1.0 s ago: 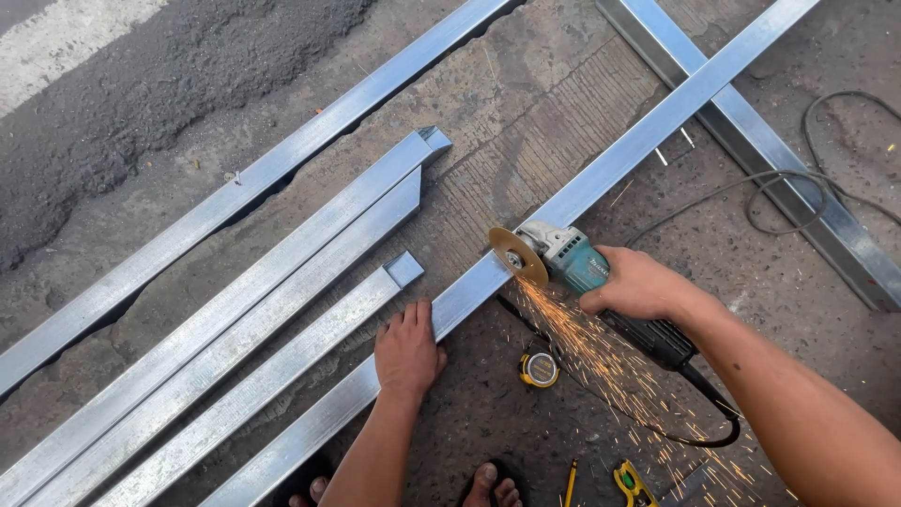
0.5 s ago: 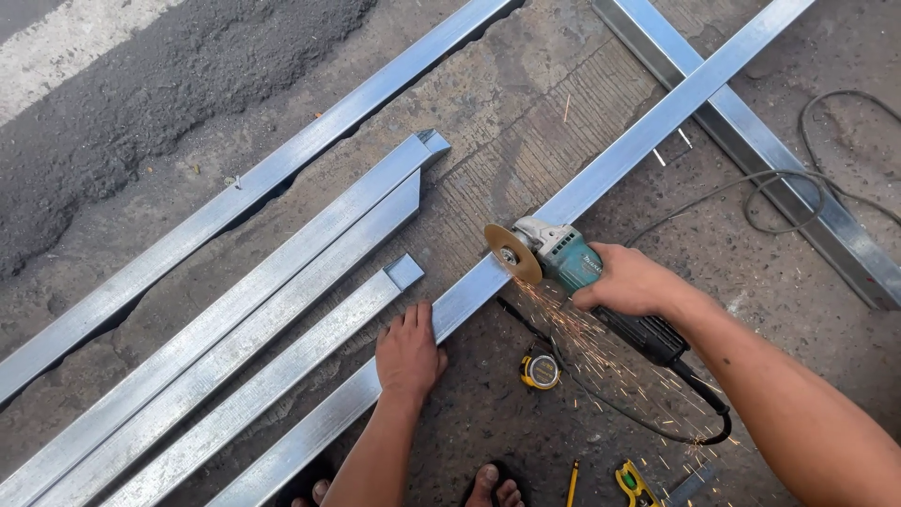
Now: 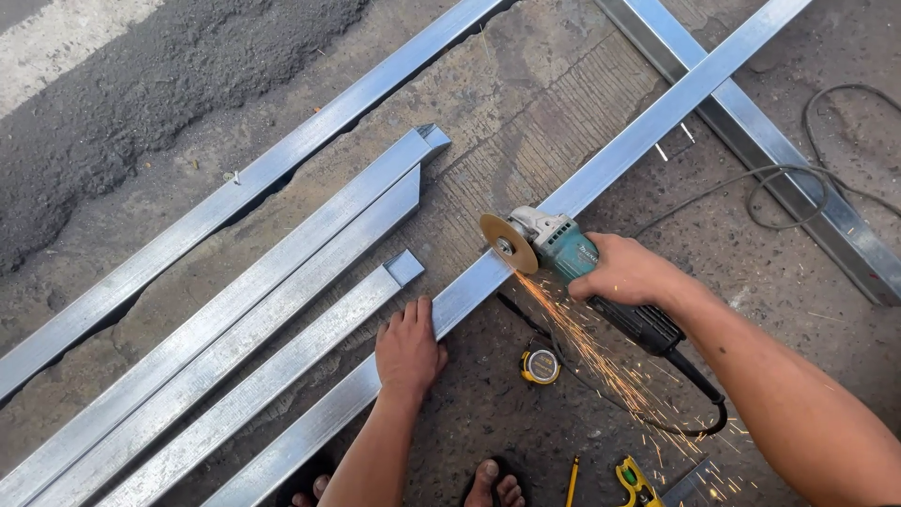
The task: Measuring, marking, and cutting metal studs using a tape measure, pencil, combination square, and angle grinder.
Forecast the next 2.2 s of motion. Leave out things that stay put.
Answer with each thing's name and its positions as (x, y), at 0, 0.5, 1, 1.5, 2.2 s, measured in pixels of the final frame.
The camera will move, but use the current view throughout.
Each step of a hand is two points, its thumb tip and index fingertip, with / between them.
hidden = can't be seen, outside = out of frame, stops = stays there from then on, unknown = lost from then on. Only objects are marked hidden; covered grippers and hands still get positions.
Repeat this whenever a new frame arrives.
teal angle grinder: (574, 258) (582, 266) (610, 271) (641, 267) (603, 244)
long silver metal stud: (491, 269) (493, 268) (505, 256) (511, 252) (490, 265)
left hand: (438, 347)/(426, 305) (437, 348)/(424, 307) (444, 345)/(423, 306) (434, 357)/(401, 330) (413, 360)/(400, 330)
right hand: (566, 306)/(579, 270) (574, 312)/(584, 280) (596, 310)/(607, 285) (631, 308)/(633, 280) (624, 278)/(603, 249)

